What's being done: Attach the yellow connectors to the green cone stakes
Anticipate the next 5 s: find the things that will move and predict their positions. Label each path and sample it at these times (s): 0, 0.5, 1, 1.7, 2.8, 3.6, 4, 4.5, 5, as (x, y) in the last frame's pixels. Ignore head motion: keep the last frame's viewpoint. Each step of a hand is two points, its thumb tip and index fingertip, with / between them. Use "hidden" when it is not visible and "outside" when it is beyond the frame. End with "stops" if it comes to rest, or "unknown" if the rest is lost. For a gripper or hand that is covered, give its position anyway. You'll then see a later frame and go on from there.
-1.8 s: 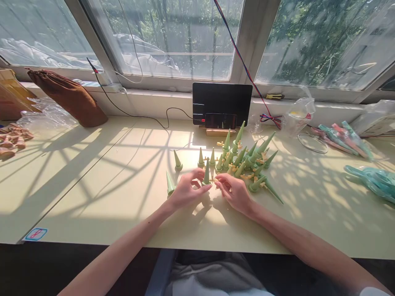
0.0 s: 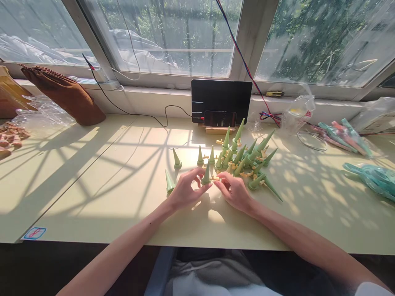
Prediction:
right hand: (215, 182)/(217, 183) (217, 181)/(227, 192) (216, 183)/(215, 182) (216, 182)/(216, 182) (216, 182)/(216, 183) (217, 181)/(220, 190) (216, 182)/(220, 189) (217, 181)/(224, 192) (216, 183)/(219, 186)

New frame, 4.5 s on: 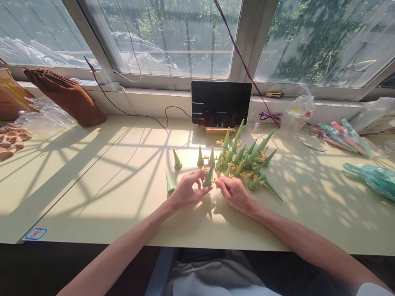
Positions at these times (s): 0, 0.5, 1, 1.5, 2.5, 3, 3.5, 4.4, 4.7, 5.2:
green cone stake: (209, 177) (208, 175) (209, 177) (209, 178) (208, 178) (209, 178) (193, 164) (193, 160) stops
yellow connector: (215, 182) (215, 181) (215, 182) (215, 182) (215, 182) (215, 182) (201, 170) stops
left hand: (211, 187)/(212, 179) (210, 187)/(210, 178) (210, 188)/(210, 179) (211, 188)/(211, 182) (211, 188)/(210, 182) (211, 187)/(210, 182) (198, 172)/(196, 171) unknown
right hand: (218, 182)/(224, 193) (216, 183)/(219, 186) (218, 182)/(224, 192) (219, 182)/(221, 192) (218, 182)/(225, 192) (218, 182)/(223, 192) stops

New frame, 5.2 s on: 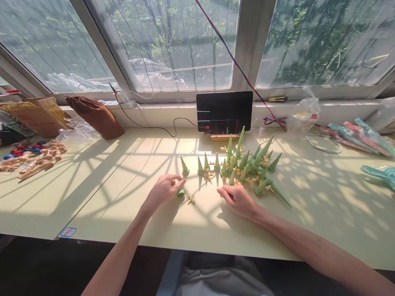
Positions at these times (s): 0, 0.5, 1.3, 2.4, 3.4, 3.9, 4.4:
green cone stake: (180, 192) (182, 188) (206, 168) (205, 171) (212, 178) stops
yellow connector: (191, 200) (191, 200) hidden (217, 189) (221, 183) stops
left hand: (186, 181)/(183, 185) (188, 179)/(185, 185) (209, 172)/(212, 169) (209, 168)/(204, 173) (216, 176)/(213, 177) (218, 179)/(219, 180) (218, 182)/(219, 183)
right hand: (220, 190)/(231, 201) (207, 200)/(208, 200) (223, 200)/(216, 199) (224, 190)/(221, 194) (228, 185)/(223, 185) stops

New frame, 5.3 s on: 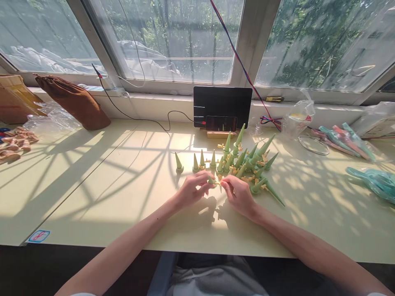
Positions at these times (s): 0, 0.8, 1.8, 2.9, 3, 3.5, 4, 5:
left hand: (213, 185)/(215, 186) (214, 184)/(216, 177) (213, 185)/(219, 180) (215, 187)/(218, 182) (216, 187)/(219, 182) (218, 187)/(221, 182) (218, 187)/(221, 183) (216, 186)/(217, 178)

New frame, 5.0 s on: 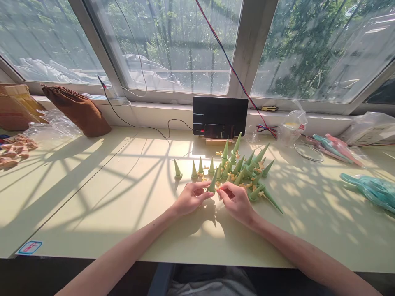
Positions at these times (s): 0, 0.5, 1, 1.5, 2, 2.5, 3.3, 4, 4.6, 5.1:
green cone stake: (213, 183) (213, 186) (216, 183) (215, 181) (215, 180) (214, 180) (214, 181) (211, 185) (204, 189) (204, 193)
yellow connector: (218, 189) (217, 190) (218, 189) (218, 188) (218, 188) (219, 189) (218, 189) (216, 192) (208, 196) (210, 199)
left hand: (215, 194)/(216, 185) (211, 192)/(216, 184) (212, 191)/(219, 183) (214, 190)/(218, 182) (214, 193)/(215, 193) (216, 193)/(216, 195) (217, 193)/(216, 192) (213, 197)/(212, 196) (211, 197)/(197, 198) (211, 197)/(197, 202)
right hand: (219, 190)/(221, 198) (217, 187)/(223, 197) (218, 186)/(223, 196) (219, 185)/(221, 199) (219, 189)/(222, 203) (221, 190)/(225, 201) (222, 190)/(224, 201) (217, 193)/(218, 201) (220, 194)/(219, 183) (220, 192)/(220, 184)

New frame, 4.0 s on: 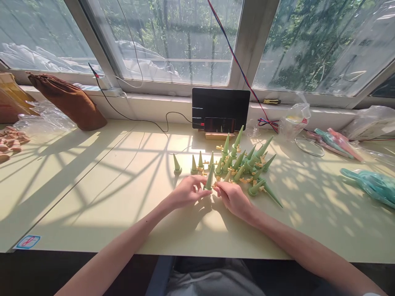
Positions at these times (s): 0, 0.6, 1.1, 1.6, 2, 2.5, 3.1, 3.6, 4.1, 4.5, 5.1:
green cone stake: (210, 179) (203, 184) (203, 187) (204, 189) (204, 191) (202, 192) (202, 190) (203, 191) (203, 190) (204, 178) (205, 176)
yellow connector: (215, 187) (208, 190) (209, 193) (209, 193) (209, 196) (210, 195) (209, 195) (209, 195) (209, 194) (212, 182) (213, 182)
left hand: (212, 191)/(211, 190) (210, 191)/(196, 192) (210, 191)/(196, 196) (207, 181)/(197, 190) (207, 183)/(203, 189) (211, 192)/(211, 191) (211, 186)/(211, 191) (210, 189)/(209, 187) (211, 195)/(211, 193) (210, 186)/(212, 179) (209, 184)/(212, 169)
right hand: (217, 187)/(217, 195) (219, 188)/(218, 177) (219, 187)/(219, 178) (221, 188)/(220, 185) (217, 193)/(221, 193) (213, 188)/(221, 193) (216, 185)/(217, 189) (219, 180)/(221, 188) (218, 182)/(218, 188) (222, 183)/(222, 181) (220, 184)/(219, 183)

